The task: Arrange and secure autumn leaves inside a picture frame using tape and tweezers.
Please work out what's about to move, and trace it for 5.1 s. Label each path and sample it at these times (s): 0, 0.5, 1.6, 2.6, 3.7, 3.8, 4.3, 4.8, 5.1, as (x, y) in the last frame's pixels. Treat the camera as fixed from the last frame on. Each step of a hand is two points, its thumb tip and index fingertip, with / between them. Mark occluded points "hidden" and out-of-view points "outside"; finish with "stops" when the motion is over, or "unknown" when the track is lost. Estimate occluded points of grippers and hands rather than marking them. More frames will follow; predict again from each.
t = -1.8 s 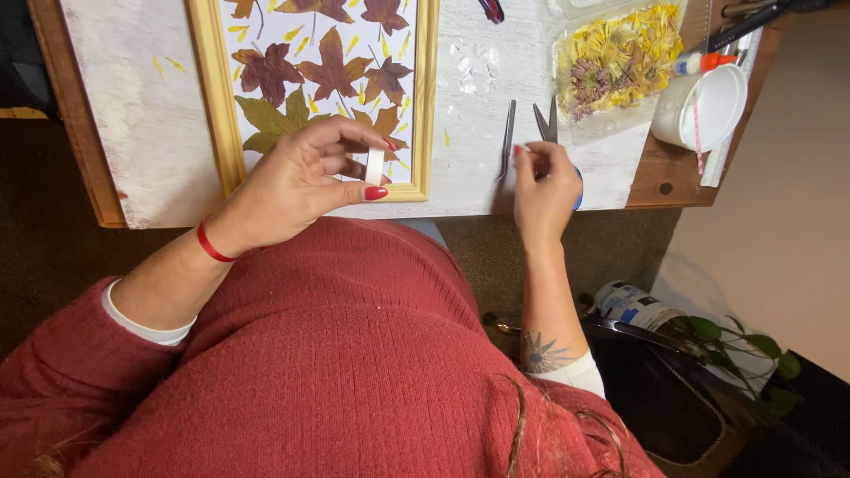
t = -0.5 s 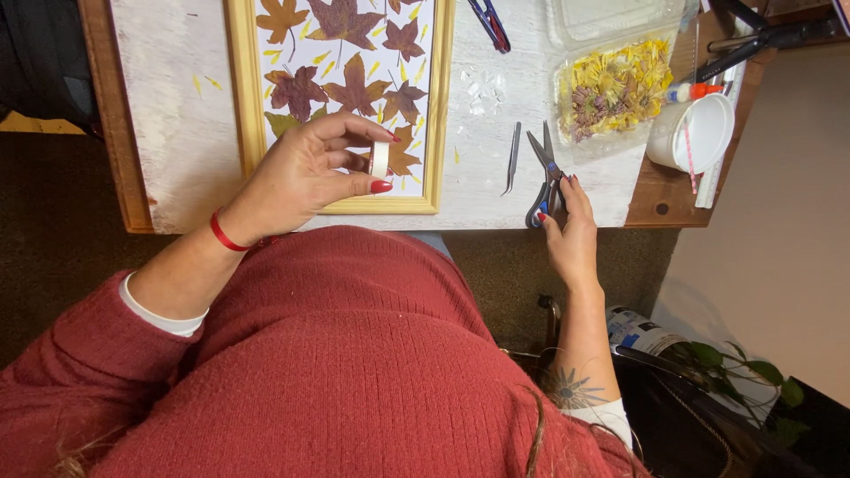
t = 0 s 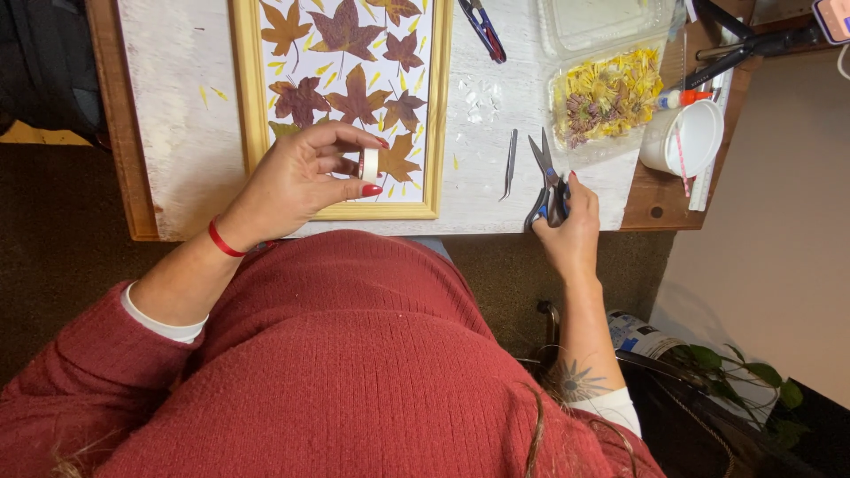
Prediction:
roll of white tape: (369, 165) (367, 160) (366, 176) (372, 183) (200, 165) stops
blue and black handled scissors: (550, 178) (545, 199) (445, 187) (432, 190) (544, 189) (543, 185) (566, 193) stops
left hand: (367, 188)/(379, 147) (369, 184)/(379, 142) (373, 197)/(389, 161) (375, 204)/(393, 169) (213, 181)/(195, 146) (211, 179)/(198, 135) (310, 170)/(349, 135) (367, 168)/(393, 143) (373, 173)/(390, 141)
right hand: (544, 218)/(577, 173) (559, 257)/(537, 193) (469, 225)/(463, 165) (464, 225)/(460, 170) (540, 223)/(556, 186) (545, 222)/(557, 181) (480, 183)/(483, 155) (415, 170)/(440, 154) (406, 166)/(438, 147)

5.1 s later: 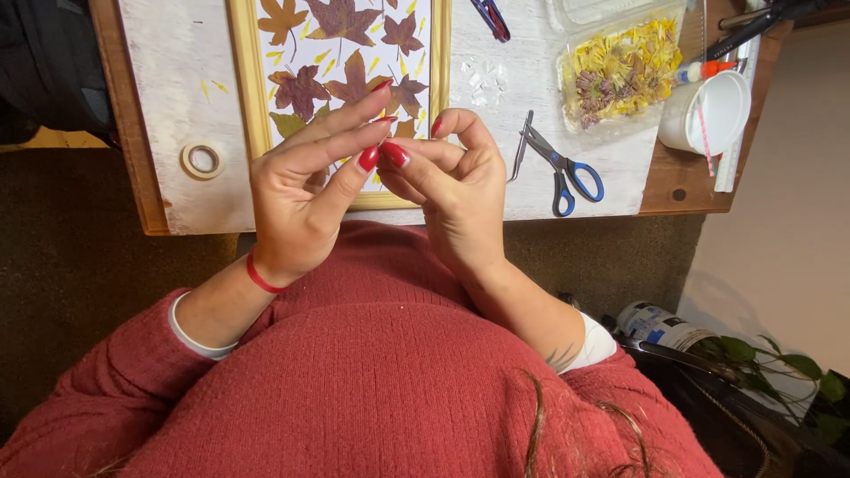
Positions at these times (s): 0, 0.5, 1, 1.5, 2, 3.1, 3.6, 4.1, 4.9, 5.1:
curved metal tweezers: (521, 145) (521, 145) (521, 145) (521, 145) (521, 145) (519, 137) (516, 143) (514, 135) (451, 97) (452, 97)
left hand: (370, 159)/(386, 125) (370, 158)/(383, 121) (374, 162)/(386, 122) (370, 169)/(385, 121) (361, 169)/(381, 123) (354, 159)/(377, 106) (330, 152)/(353, 95) (338, 156)/(367, 104) (355, 161)/(378, 97) (359, 161)/(382, 98)
right hand: (406, 151)/(439, 129) (406, 148)/(435, 128) (407, 146)/(439, 130) (406, 145)/(437, 124) (418, 144)/(452, 124) (506, 154)/(528, 154) (520, 157)/(526, 161) (517, 152)/(526, 121) (434, 109)/(441, 86) (432, 106)/(441, 86)

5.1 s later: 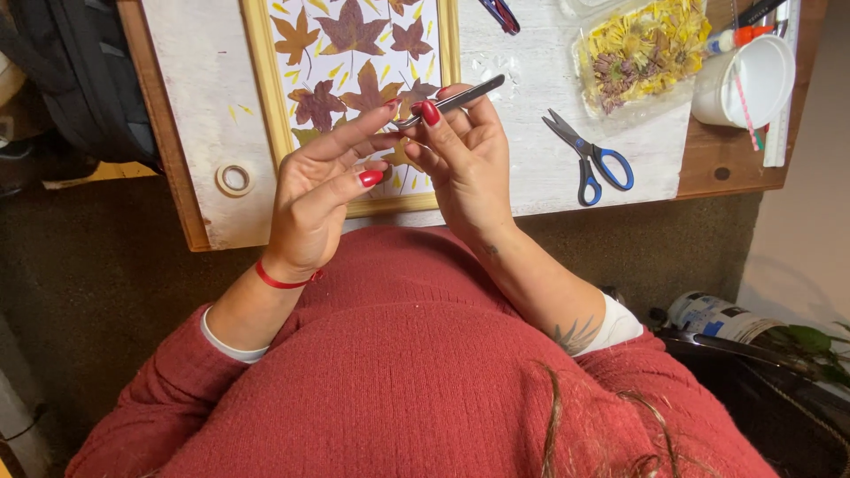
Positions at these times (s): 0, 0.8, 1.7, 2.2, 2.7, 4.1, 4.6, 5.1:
left hand: (366, 175)/(383, 112) (367, 175)/(382, 111) (384, 182)/(388, 111) (364, 177)/(387, 109) (375, 180)/(388, 111) stops

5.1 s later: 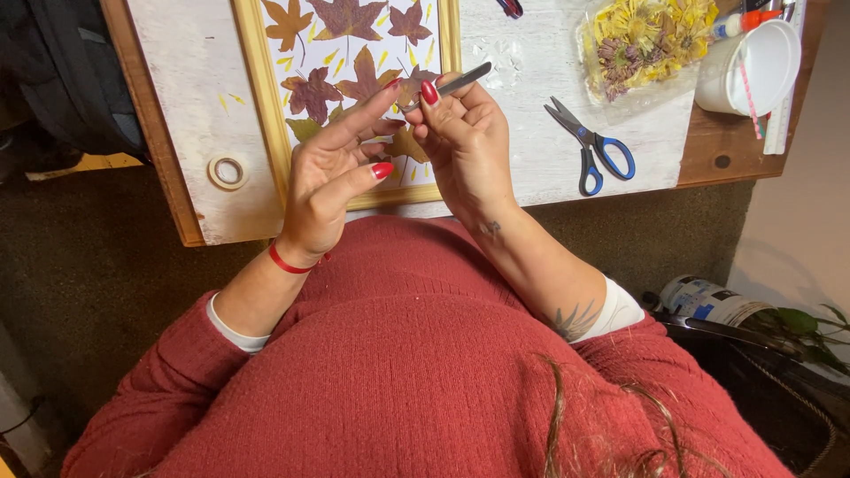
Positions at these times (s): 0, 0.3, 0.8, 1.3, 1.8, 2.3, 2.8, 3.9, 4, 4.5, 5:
curved metal tweezers: (448, 88) (440, 91) (441, 92) (451, 85) (458, 19) (420, 18) (411, 19) (426, 26) (439, 24) (547, 107) (493, 110)
left hand: (374, 170)/(388, 94) (369, 167)/(384, 93) (374, 170)/(388, 96) (361, 171)/(376, 109) (325, 146)/(327, 125) (353, 153)/(352, 130) (363, 125)/(360, 100) (367, 116)/(365, 92) (369, 120)/(365, 94) (442, 185)/(443, 159) (455, 199)/(456, 158)
right hand: (433, 96)/(438, 82) (429, 99)/(427, 90) (426, 102)/(430, 87) (437, 97)/(440, 80) (441, 42)/(454, 10) (408, 48)/(409, 17) (401, 46)/(400, 18) (415, 53)/(420, 27) (429, 53)/(433, 25) (529, 119)/(536, 106) (480, 127)/(488, 108)

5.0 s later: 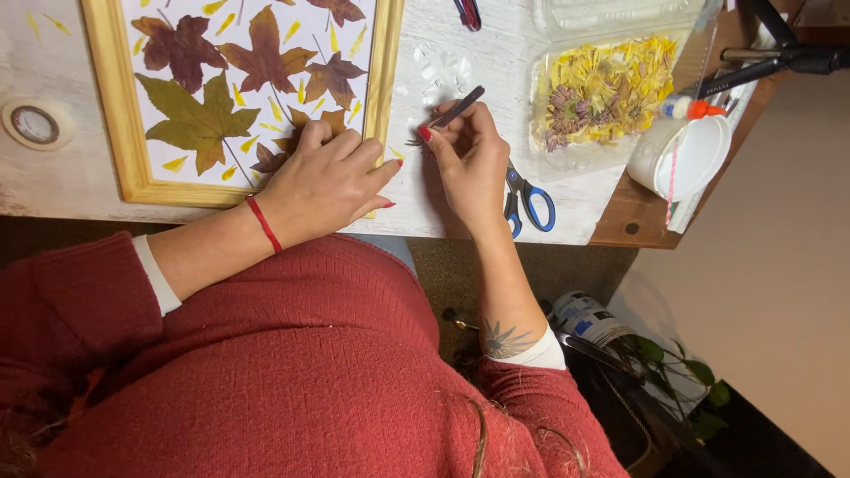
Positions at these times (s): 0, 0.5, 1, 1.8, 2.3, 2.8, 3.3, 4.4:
curved metal tweezers: (446, 117) (403, 131) (458, 130) (434, 123) (439, 118) (383, 82) (352, 92) (400, 3)
small yellow petal: (397, 154) (402, 153) (407, 152) (369, 93) (369, 100) (344, 154) (339, 160) (355, 38)
left hand: (386, 202)/(396, 159) (377, 203)/(380, 165) (364, 173)/(367, 158) (349, 117)/(352, 78) (335, 102)/(345, 72) (323, 147)/(341, 103) (322, 155)/(305, 139) (288, 109)/(292, 94)
right hand: (429, 131)/(442, 113) (397, 146)/(404, 125) (440, 138)/(450, 127) (405, 111)/(429, 111) (412, 114)/(436, 105) (373, 114)/(371, 75) (351, 128)/(346, 100) (381, 19)/outside

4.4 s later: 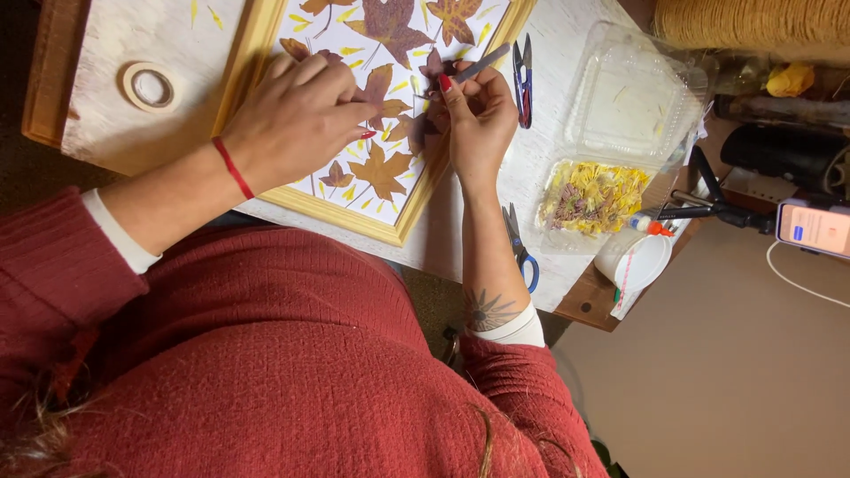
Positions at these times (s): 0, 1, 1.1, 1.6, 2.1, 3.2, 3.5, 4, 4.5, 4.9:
curved metal tweezers: (467, 73) (462, 72) (463, 70) (495, 105) (503, 120) (508, 130) (506, 108) (483, 71) (474, 69) (488, 80)
small yellow petal: (414, 85) hidden hidden (425, 102) stops
left hand: (358, 128)/(366, 117) (386, 149)/(409, 77) (383, 148)/(409, 78) (392, 151)/(410, 78) (395, 158)/(407, 84) (402, 180)/(418, 117) (413, 171)/(428, 111) (409, 171)/(425, 112) (409, 171)/(420, 115) (399, 182)/(414, 125)
right hand: (448, 80)/(458, 67) (441, 78)/(451, 70) (441, 78)/(450, 70) (481, 114)/(489, 100) (487, 128)/(498, 113) (494, 130)/(504, 121) (488, 113)/(506, 99) (461, 83)/(482, 66) (454, 80)/(475, 61) (469, 81)/(485, 76)

